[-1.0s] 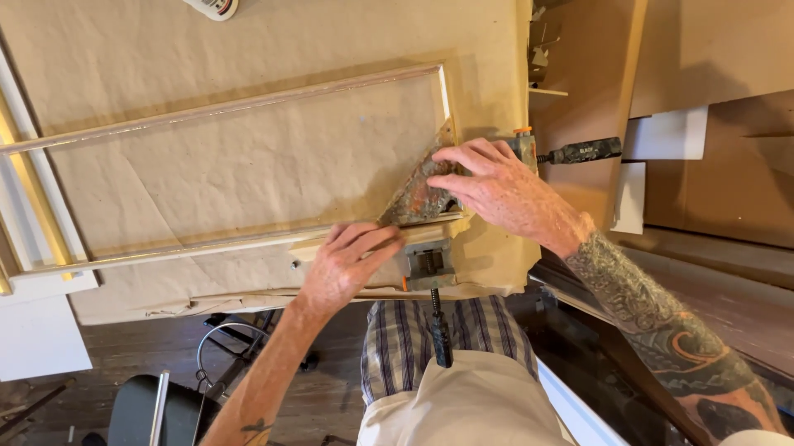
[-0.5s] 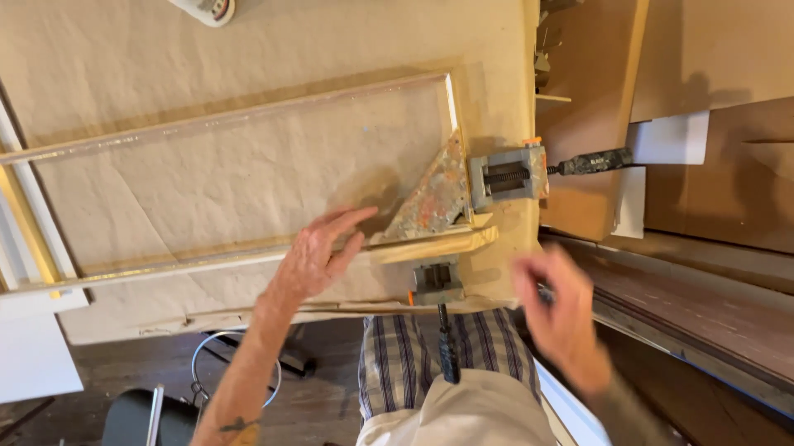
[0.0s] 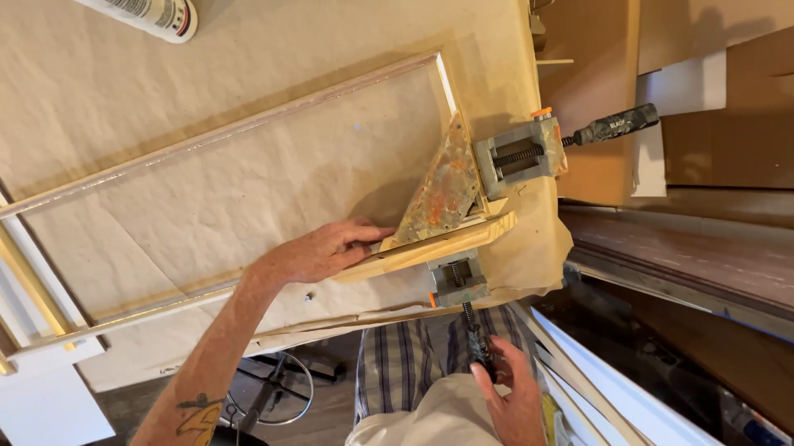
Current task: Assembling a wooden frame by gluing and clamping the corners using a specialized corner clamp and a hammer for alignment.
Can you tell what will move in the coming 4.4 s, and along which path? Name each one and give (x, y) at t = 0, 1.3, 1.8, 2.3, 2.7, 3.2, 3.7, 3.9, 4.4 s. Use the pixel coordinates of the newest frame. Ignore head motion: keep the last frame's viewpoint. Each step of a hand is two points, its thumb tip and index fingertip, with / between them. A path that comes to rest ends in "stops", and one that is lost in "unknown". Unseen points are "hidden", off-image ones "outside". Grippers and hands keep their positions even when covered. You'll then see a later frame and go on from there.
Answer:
left hand: (369, 247)/(400, 232) (367, 245)/(399, 232) (367, 244)/(399, 231) (370, 242)/(397, 224) (501, 258)/(472, 182) (483, 242)/(471, 187) (484, 243)/(471, 187) (487, 242)/(474, 186) (490, 251)/(484, 200)
right hand: (474, 367)/(490, 339) (470, 361)/(481, 340) (485, 352)/(476, 338) (488, 340)/(458, 341) (466, 339)/(476, 323) (444, 343)/(460, 354) (445, 338)/(467, 355) (449, 330)/(471, 345) (457, 47)/(443, 13)

